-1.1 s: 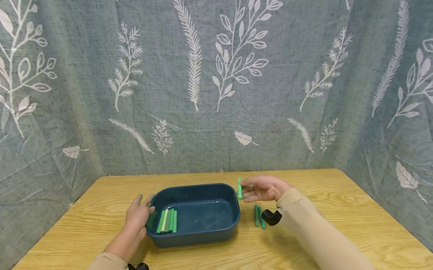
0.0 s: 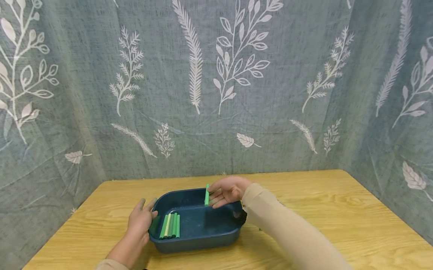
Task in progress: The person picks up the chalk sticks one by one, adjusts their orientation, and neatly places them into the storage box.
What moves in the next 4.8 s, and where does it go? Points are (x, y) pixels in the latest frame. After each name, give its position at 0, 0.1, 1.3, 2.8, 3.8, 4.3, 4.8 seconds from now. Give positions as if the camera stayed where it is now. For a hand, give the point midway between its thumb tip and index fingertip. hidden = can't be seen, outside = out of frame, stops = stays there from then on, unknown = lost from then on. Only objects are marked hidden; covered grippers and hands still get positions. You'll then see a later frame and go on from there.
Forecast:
bright green chalk stick: (207, 194) (203, 198) (187, 222) (182, 225) stops
right hand: (199, 191) (196, 194) (179, 214) (196, 187) (229, 185) (239, 187) (254, 192)

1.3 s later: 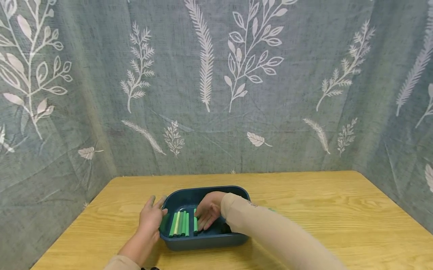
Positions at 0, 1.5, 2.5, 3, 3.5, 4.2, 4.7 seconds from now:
right hand: (188, 213) (205, 186) (239, 185) (250, 187) (264, 192) (270, 208) (266, 212)

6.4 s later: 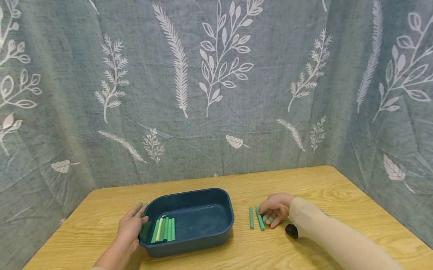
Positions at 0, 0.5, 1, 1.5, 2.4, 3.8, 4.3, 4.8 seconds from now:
teal green chalk stick: (260, 219) (267, 207) (261, 198) (244, 191) (203, 190) (180, 225) (177, 229) (177, 229)
right hand: (249, 212) (257, 201) (250, 194) (235, 187) (195, 186) (171, 219) (172, 218) (181, 201)

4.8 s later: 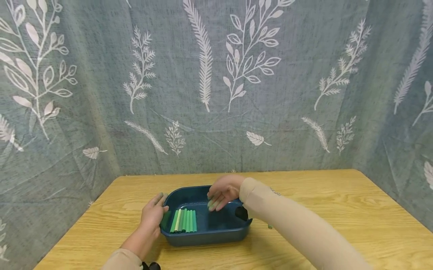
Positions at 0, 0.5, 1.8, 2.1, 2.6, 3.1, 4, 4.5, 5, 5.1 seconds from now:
muted green chalk stick: (271, 219) (271, 219) (271, 219) (271, 219) (271, 219) (272, 217) (275, 211) (272, 194) (243, 187) (237, 186)
right hand: (200, 194) (225, 190) (262, 197) (263, 201) (262, 208) (259, 210) (262, 205) (259, 191) (233, 182) (227, 181)

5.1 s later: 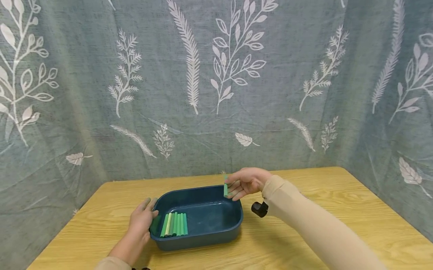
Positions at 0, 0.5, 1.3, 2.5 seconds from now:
muted green chalk stick: (225, 186) (198, 199) (192, 217) hidden
right hand: (216, 183) (191, 194) (183, 212) unknown

